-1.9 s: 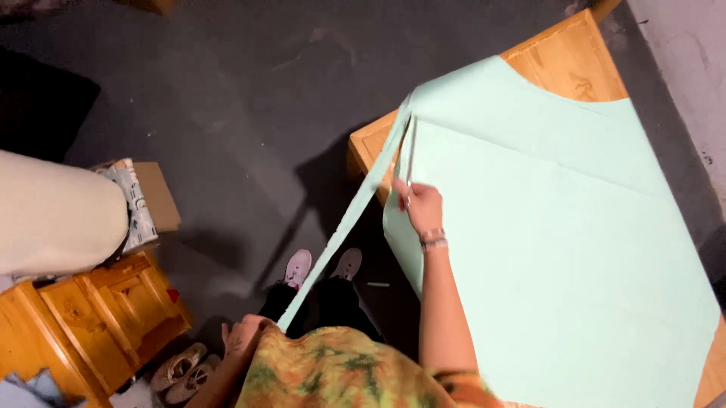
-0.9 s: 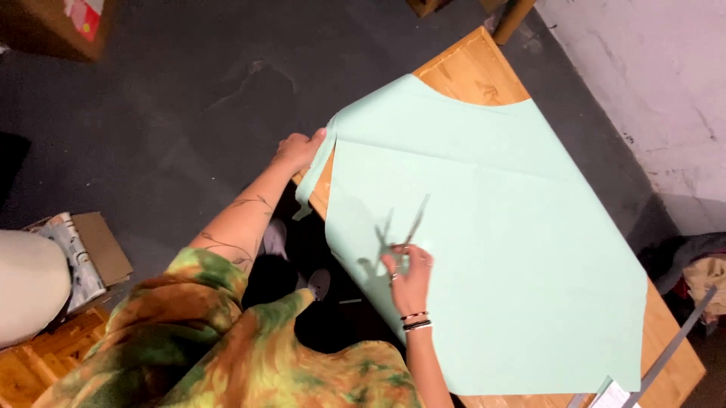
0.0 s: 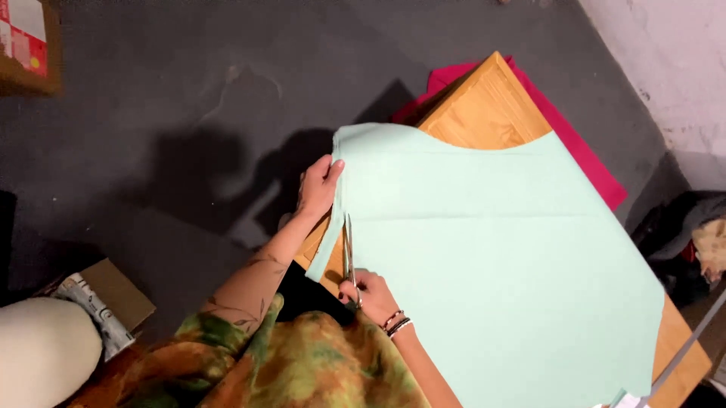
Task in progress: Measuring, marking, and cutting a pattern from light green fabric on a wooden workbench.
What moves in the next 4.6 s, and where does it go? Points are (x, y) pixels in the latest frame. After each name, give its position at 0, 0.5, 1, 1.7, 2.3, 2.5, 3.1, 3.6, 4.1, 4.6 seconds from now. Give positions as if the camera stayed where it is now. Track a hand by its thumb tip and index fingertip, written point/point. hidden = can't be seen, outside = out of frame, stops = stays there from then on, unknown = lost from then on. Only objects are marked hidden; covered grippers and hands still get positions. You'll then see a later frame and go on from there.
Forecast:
metal scissors: (352, 267) (351, 256) (349, 236) (348, 234) (348, 218) (348, 213) (347, 199) (348, 216) (335, 236) (291, 191)
left hand: (340, 162)/(333, 163) (332, 166)/(334, 172) (333, 165)/(336, 171) (332, 164)/(335, 169) (331, 164)/(334, 171) (331, 165)/(334, 171) (329, 163)/(333, 170) (343, 122)/(338, 140) (348, 135)/(344, 133) (346, 120)/(332, 121)
right hand: (335, 285)/(343, 300) (337, 276)/(344, 294) (335, 254)/(339, 272) (329, 254)/(345, 275) (329, 236)/(344, 260) (331, 228)/(345, 252) (330, 211)/(342, 239) (329, 231)/(346, 256) (314, 238)/(318, 262) (269, 185)/(252, 202)

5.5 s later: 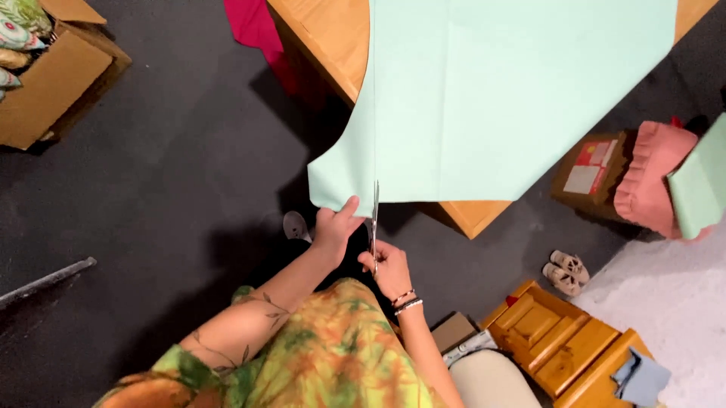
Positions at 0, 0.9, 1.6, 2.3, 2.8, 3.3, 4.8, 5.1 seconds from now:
metal scissors: (374, 229) (378, 232) (371, 220) (370, 203) (370, 189) (369, 173) (364, 134) (364, 132)
large light green fabric sheet: (499, 85) (500, 95) (497, 86) (495, 79) (497, 74) (504, 68) (514, 28) (517, 26)
left hand: (360, 195)/(352, 196) (368, 206)/(352, 204) (363, 207)/(348, 207) (358, 210)/(344, 210) (356, 213)/(348, 214) (352, 212)/(347, 219) (357, 208)/(329, 205) (355, 212)/(331, 209)
right hand: (355, 254)/(365, 266) (357, 251)/(373, 272) (350, 241)/(363, 264) (351, 222)/(363, 247) (349, 206)/(364, 234) (352, 192)/(360, 221) (349, 151)/(358, 181) (348, 146)/(360, 175)

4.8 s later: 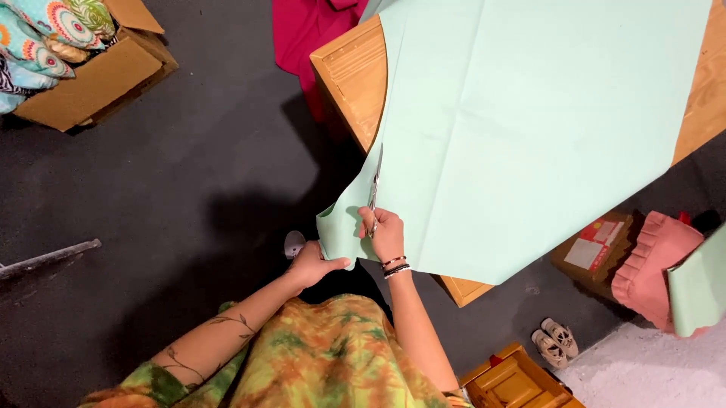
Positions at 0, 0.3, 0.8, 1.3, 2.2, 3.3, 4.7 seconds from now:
metal scissors: (374, 193) (374, 191) (375, 174) (378, 160) (380, 141) (383, 112) (577, 284)
large light green fabric sheet: (528, 125) (531, 122) (527, 105) (530, 103) (527, 99) (532, 97) (528, 114)
left hand: (355, 258)/(330, 247) (353, 261)/(332, 250) (346, 263)/(333, 252) (344, 265)/(325, 262) (346, 261)/(321, 259) (345, 262)/(323, 259) (372, 132)/(362, 112)
right hand: (357, 206)/(361, 234) (358, 201)/(363, 230) (360, 186)/(363, 215) (364, 177)/(367, 205) (368, 154)/(369, 183) (366, 122)/(371, 154) (564, 265)/(552, 279)

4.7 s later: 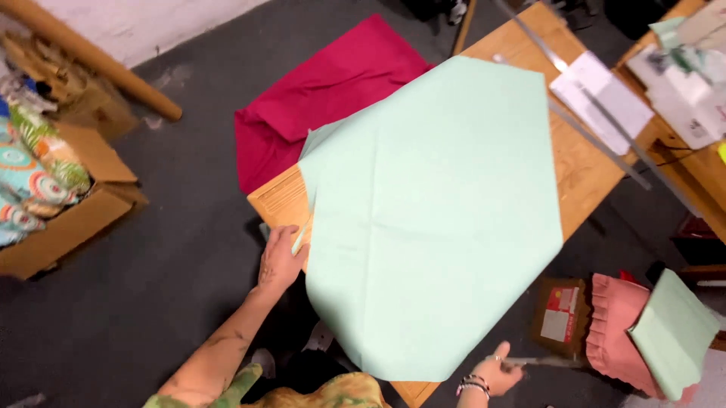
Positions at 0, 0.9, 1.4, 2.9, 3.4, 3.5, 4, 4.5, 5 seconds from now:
metal scissors: (524, 362) outside hidden (338, 269) (345, 282) (348, 288) (343, 293) (387, 266) (574, 177)
large light green fabric sheet: (431, 215) (428, 224) (434, 234) (432, 206) (431, 207) (434, 208) (430, 204) (430, 188) (430, 188)
light green fabric offcut strip: hidden hidden hidden hidden hidden hidden (312, 250) (264, 236) (444, 129)
left hand: (306, 246)/(297, 230) (325, 244)/(324, 242) (324, 295)/(324, 291) (303, 293)/(305, 297) (305, 297)/(306, 301) (304, 294)/(306, 300) (327, 238)/(319, 253) (343, 207)/(345, 227) (361, 134)/(353, 120)
right hand: (507, 343)/(502, 359) (496, 380)/(494, 372) unknown

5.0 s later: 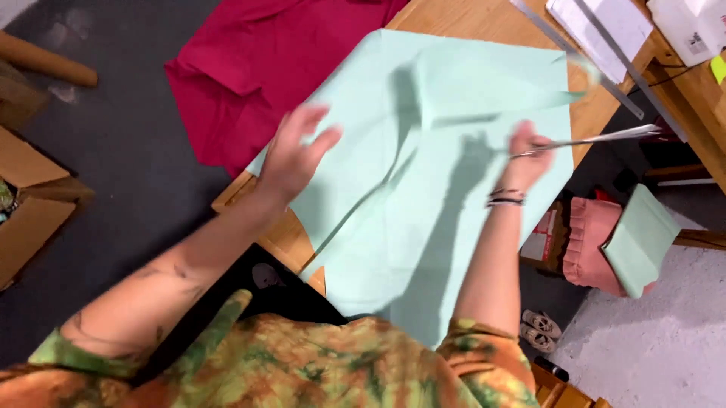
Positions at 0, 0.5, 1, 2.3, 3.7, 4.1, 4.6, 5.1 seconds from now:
metal scissors: (579, 142) (362, 240) (588, 107) (328, 269) (325, 243) (326, 232) (327, 217) (327, 202)
large light green fabric sheet: (425, 176) (424, 184) (402, 198) (413, 187) stops
light green fabric offcut strip: (431, 96) (459, 81) stops
left hand: (338, 135)/(324, 112) (334, 279)/(326, 258) (304, 249)/(291, 240) (321, 252)/(319, 254) (319, 253)/(319, 255) stops
right hand: (514, 131)/(524, 140) (345, 250)/(357, 256) (532, 113)/(548, 139) (316, 285)/(322, 303) (308, 258)/(321, 280) (310, 249)/(326, 270) (313, 234)/(326, 256) (313, 220)/(327, 241)

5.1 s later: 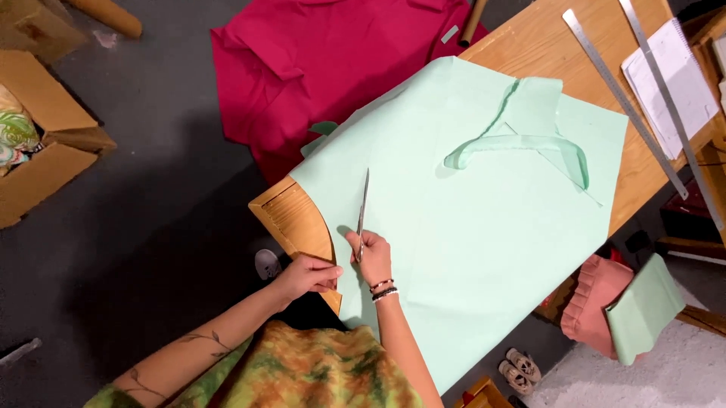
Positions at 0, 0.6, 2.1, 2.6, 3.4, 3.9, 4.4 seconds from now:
metal scissors: (362, 216) (364, 206) (368, 176) (446, 259) (460, 320) (356, 252) (352, 214)
large light green fabric sheet: (459, 221) (460, 217) (462, 217) (457, 226) (421, 259) (423, 251) (423, 248)
left hand: (340, 272)/(343, 272) (341, 273)/(343, 272) (342, 272)/(342, 271) (314, 201)/(315, 199) (288, 231)/(282, 246) (292, 230)/(286, 236) (289, 229)/(286, 238)
right hand: (344, 232)/(353, 256) (344, 220)/(355, 246) (348, 189)/(358, 215) (428, 252)/(432, 262) (434, 321)/(458, 337) (346, 266)/(343, 289) (332, 225)/(336, 248)

